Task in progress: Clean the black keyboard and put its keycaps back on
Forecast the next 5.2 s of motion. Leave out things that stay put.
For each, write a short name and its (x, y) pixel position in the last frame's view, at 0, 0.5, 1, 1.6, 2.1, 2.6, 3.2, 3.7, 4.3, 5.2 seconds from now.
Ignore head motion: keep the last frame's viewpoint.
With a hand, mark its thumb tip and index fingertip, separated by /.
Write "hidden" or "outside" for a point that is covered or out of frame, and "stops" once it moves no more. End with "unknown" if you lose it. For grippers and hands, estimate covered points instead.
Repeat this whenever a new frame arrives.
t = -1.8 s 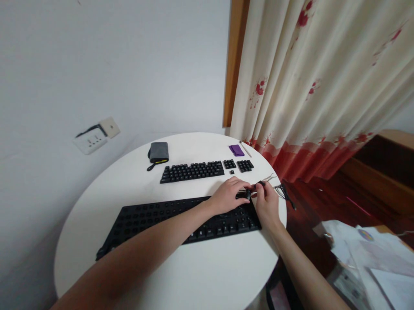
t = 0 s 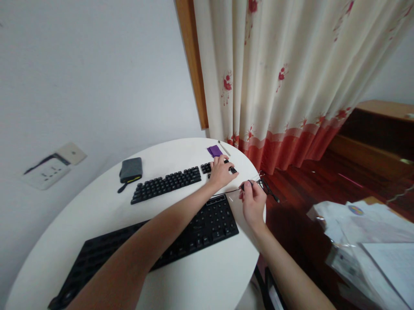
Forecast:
wire keycap puller with black handle: (247, 185) (246, 186) (245, 186) (245, 187) (183, 197) (102, 244) (98, 286) outside (94, 278) (148, 197)
small black keycap: hidden hidden hidden outside outside outside hidden hidden outside (114, 219)
left hand: (238, 173)/(234, 169) (236, 173)/(233, 163) (234, 164)/(231, 157) unknown
right hand: (247, 182)/(242, 190) (245, 182)/(241, 191) (245, 182)/(241, 192) (246, 183)/(243, 191) (180, 196)/(187, 211) (92, 247)/(113, 258) (95, 295)/(108, 300) outside (81, 292)/(97, 301) (138, 201)/(146, 208)

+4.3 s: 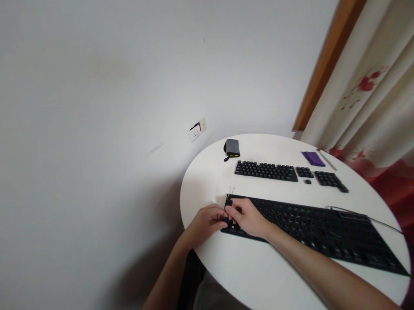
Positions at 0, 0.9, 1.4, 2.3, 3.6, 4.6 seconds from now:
wire keycap puller with black handle: (230, 203) (274, 169) (274, 171) (277, 171) (287, 170) (285, 169)
small black keycap: (230, 225) (262, 175) (263, 176) (262, 174) (237, 174) (236, 174)
left hand: (227, 225)/(229, 221) (263, 174)/(263, 177) (263, 178)/(264, 172) (264, 178)/(263, 176) (236, 178)/(237, 175) (235, 180)/(231, 171)
right hand: (225, 207)/(229, 217) (271, 169)/(265, 177) (271, 169)/(265, 175) (272, 167)/(270, 178) (280, 166)/(275, 174) (279, 166)/(274, 174)

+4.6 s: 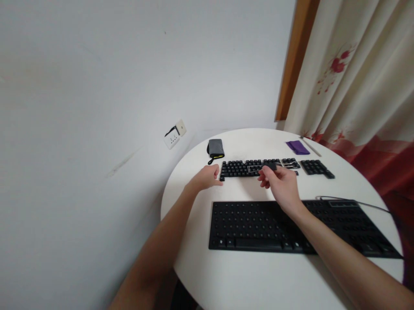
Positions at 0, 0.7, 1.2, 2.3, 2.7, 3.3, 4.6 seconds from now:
wire keycap puller with black handle: (270, 168) (264, 171) (260, 174) (222, 249) (223, 226) (220, 239) (266, 173)
small black keycap: (221, 243) (221, 243) (221, 243) (221, 243) (221, 243) hidden (245, 177)
left hand: (221, 185)/(216, 177) (222, 183)/(216, 178) (222, 183)/(215, 178) (221, 171)/(214, 176) (222, 170)/(215, 175) (225, 169)/(217, 175) (250, 184)/(248, 176)
right hand: (263, 166)/(259, 175) (258, 170)/(256, 180) (253, 174)/(253, 185) (220, 253)/(221, 254) (218, 232)/(227, 241) (218, 247)/(222, 251) (260, 167)/(254, 175)

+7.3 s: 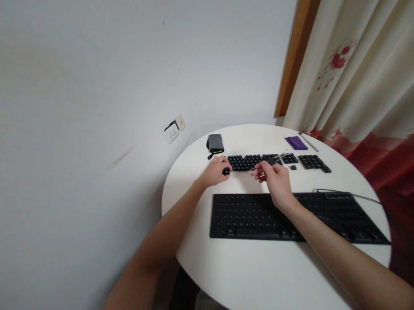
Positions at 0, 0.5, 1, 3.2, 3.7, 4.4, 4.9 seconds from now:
wire keycap puller with black handle: (269, 163) (268, 163) (268, 163) (236, 230) (232, 216) (234, 204) (262, 167)
small black keycap: (230, 232) (230, 232) (230, 232) (230, 232) (230, 232) (230, 225) (245, 172)
left hand: (228, 174)/(232, 172) (227, 175)/(233, 171) (217, 178)/(212, 178) (223, 176)/(216, 179) (223, 176)/(217, 179) (222, 175)/(215, 178) (245, 167)/(243, 170)
right hand: (261, 161)/(256, 168) (261, 162)/(255, 169) (260, 161)/(255, 170) (232, 236)/(230, 240) (228, 224)/(232, 229) (224, 210)/(228, 218) (252, 166)/(249, 169)

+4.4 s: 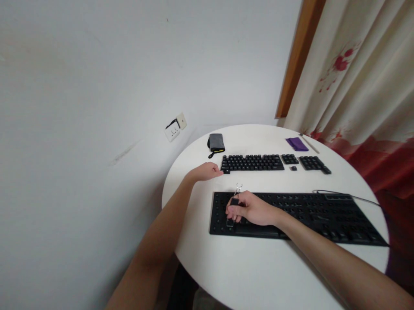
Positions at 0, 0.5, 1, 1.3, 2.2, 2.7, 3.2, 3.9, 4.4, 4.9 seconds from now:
wire keycap puller with black handle: (234, 202) (263, 167) (265, 166) (264, 166) (265, 166) (265, 166) (265, 167) (268, 164) (287, 153) (275, 158)
small black keycap: (230, 223) (246, 172) (239, 173) (235, 174) stops
left hand: (222, 174)/(216, 177) (245, 167)/(243, 169) (235, 163)/(234, 162) (237, 176)/(238, 174) (234, 176)/(235, 169) (233, 174)/(235, 167) (232, 174)/(234, 166) (225, 157)/(227, 153) (263, 218)/(260, 212) (266, 240)/(263, 228)
right hand: (224, 209)/(228, 216) (253, 166)/(249, 168) (256, 165)/(251, 167) (255, 165)/(250, 168) (256, 165)/(252, 168) (256, 165)/(252, 169) (256, 165)/(252, 169) (258, 163)/(254, 167) (276, 150)/(271, 154) (267, 157)/(263, 162)

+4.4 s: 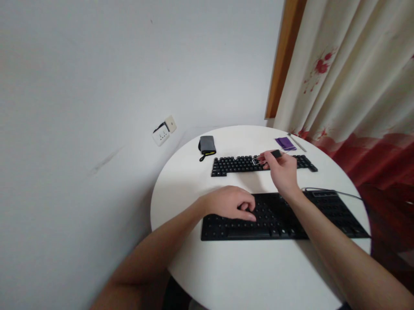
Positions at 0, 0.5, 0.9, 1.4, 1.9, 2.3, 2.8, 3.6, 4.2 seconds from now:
wire keycap puller with black handle: (275, 154) (265, 160) (253, 169) (252, 169) (252, 170) (252, 170) (251, 170) (276, 156) (274, 156)
black spacebar keycap: (248, 232) (248, 232) hidden hidden hidden hidden hidden (242, 172) (242, 181)
left hand: (255, 221)/(251, 215) (259, 242)/(255, 230) (259, 238)/(254, 230) (260, 237)/(257, 228) (260, 234)/(256, 225) (260, 233)/(257, 224) (259, 232)/(256, 224) (239, 177)/(244, 168) (241, 184)/(242, 180)
right hand: (264, 151)/(260, 156) (256, 158)/(253, 163) (245, 169)/(243, 176) (245, 170)/(243, 177) (245, 170)/(243, 177) (244, 171)/(243, 177) (244, 171)/(242, 177) (268, 154)/(263, 159) (265, 154)/(262, 158)

